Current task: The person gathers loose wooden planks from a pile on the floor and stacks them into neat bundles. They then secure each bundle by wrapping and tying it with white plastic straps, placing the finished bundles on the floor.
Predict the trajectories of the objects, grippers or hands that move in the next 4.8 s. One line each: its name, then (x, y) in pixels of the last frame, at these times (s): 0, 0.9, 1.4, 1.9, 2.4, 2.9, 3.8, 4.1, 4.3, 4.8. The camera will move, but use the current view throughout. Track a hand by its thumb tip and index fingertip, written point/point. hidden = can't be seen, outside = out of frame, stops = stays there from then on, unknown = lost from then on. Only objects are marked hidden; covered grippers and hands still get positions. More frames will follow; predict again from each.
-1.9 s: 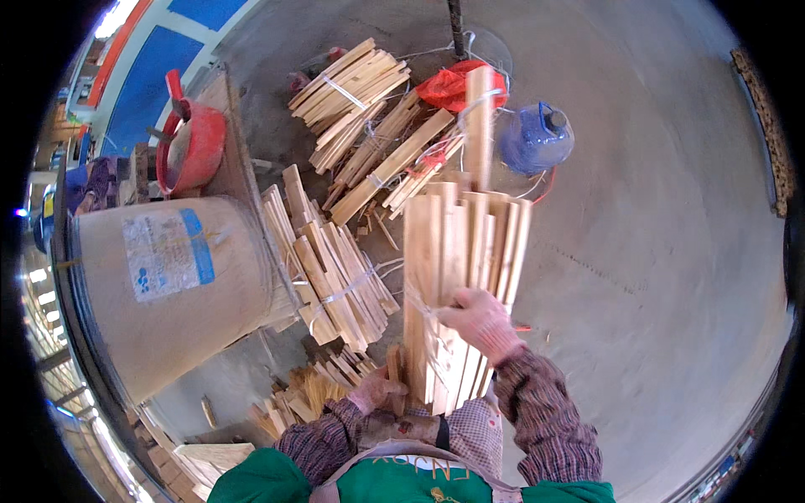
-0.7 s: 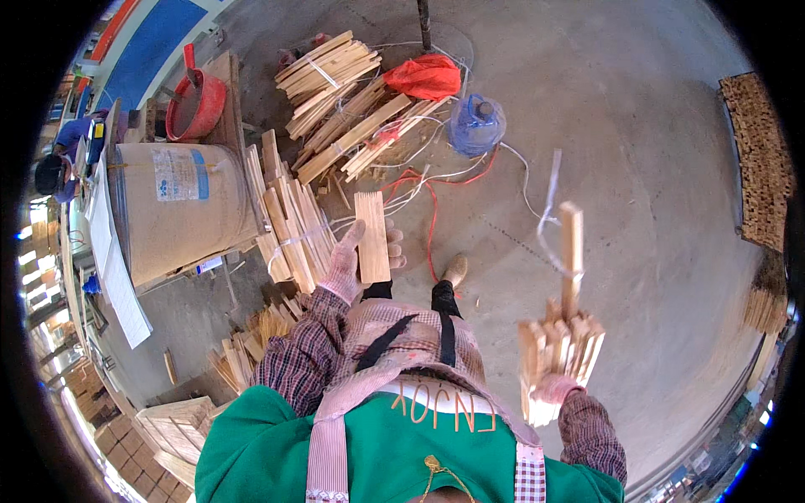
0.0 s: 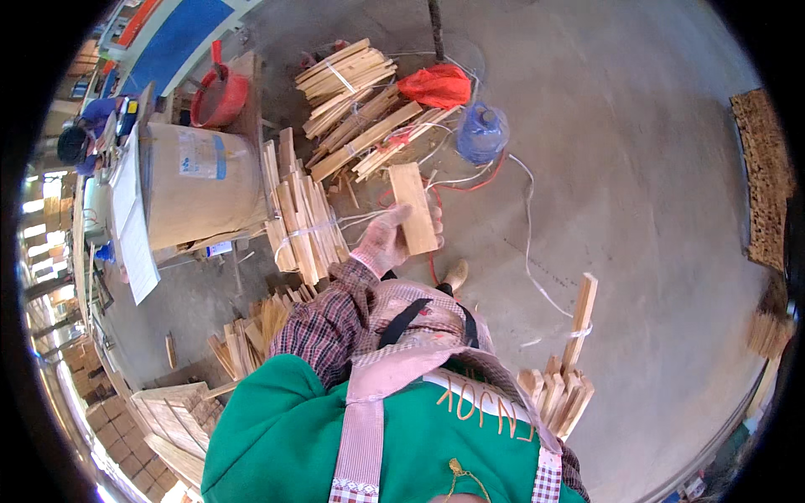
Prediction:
large plank bundle tied with white strap: (556, 390) (559, 263) (529, 281) (514, 256) (503, 253) (510, 256) (505, 255) (515, 267) (522, 269) (533, 284)
small plank bundle tied with red string: (402, 142) (402, 142) (402, 142) (402, 142) (402, 142) (402, 142) (385, 161) (377, 176) (376, 181) (399, 209)
short wooden block: (413, 207) (369, 256) (340, 284) (341, 292) hidden hidden hidden hidden hidden (395, 317)
left hand: (405, 201)/(428, 204) (371, 262)/(374, 256) (328, 279)/(333, 273) (326, 276)/(330, 281) (375, 234)/(368, 235) (374, 176)/(362, 155) (349, 199)/(366, 207) (338, 220)/(366, 224) (345, 230)/(369, 238) (377, 285)/(355, 260)
right hand: (517, 408)/(524, 410) (559, 270)/(562, 255) (541, 282)/(545, 274) (530, 273)/(532, 279) (527, 268)/(527, 261) (551, 262)/(543, 267) (532, 265)/(537, 270) (532, 287)/(538, 282) (540, 283)/(543, 282) (561, 291)/(557, 292)

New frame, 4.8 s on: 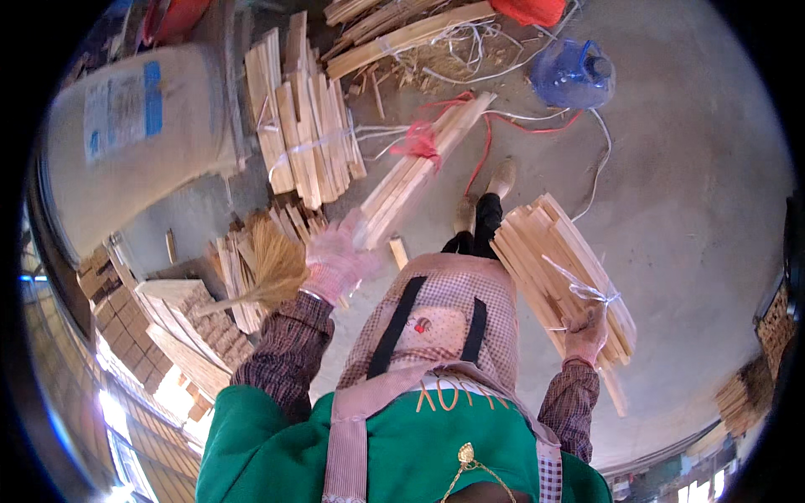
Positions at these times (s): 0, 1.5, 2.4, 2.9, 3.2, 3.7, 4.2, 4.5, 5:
large plank bundle tied with white strap: (563, 283) (578, 209) stops
small plank bundle tied with red string: (421, 163) (549, 230) (551, 275) (561, 286) (565, 287) (564, 298) (570, 299) (567, 295) (509, 217)
left hand: (375, 254)/(353, 212) (470, 289)/(451, 264) (483, 315)/(487, 267) (489, 326)/(486, 285) (481, 321)/(488, 284) (476, 319)/(490, 284) (481, 322)/(500, 294) (489, 331)/(504, 296) (478, 267)/(459, 238)
right hand: (591, 308)/(587, 307) (576, 252)/(569, 255) (567, 277)/(562, 261) (581, 297)/(573, 275) (586, 303)/(574, 268) (580, 313)/(577, 276) (583, 312)/(588, 275) (574, 296)/(570, 278) (511, 263)/(498, 245)

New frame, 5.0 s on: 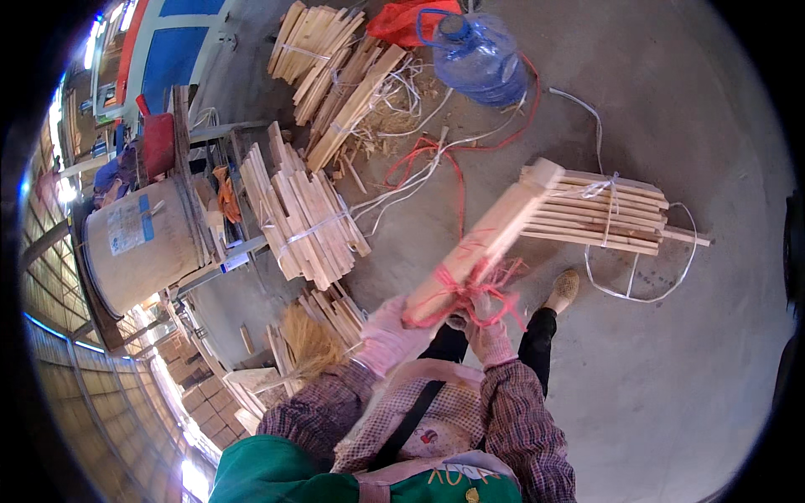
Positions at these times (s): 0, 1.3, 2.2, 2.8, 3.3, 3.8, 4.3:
large plank bundle tied with white strap: (591, 210) (591, 210) (591, 210) (582, 205) (584, 208) (585, 253) (594, 284)
small plank bundle tied with red string: (481, 249) (405, 195) (399, 153) stops
left hand: (431, 317)/(406, 289) (360, 264)/(340, 246) (433, 379)/(430, 359) (442, 379)/(439, 353) (440, 379)/(437, 356) (443, 379)/(441, 355) (447, 377)/(440, 359)
right hand: (480, 303)/(473, 287) (515, 325)/(511, 332) (596, 213)/(612, 210) (597, 193)/(603, 192) (606, 207)/(609, 209) (586, 273)/(588, 275) (600, 295)/(593, 305)

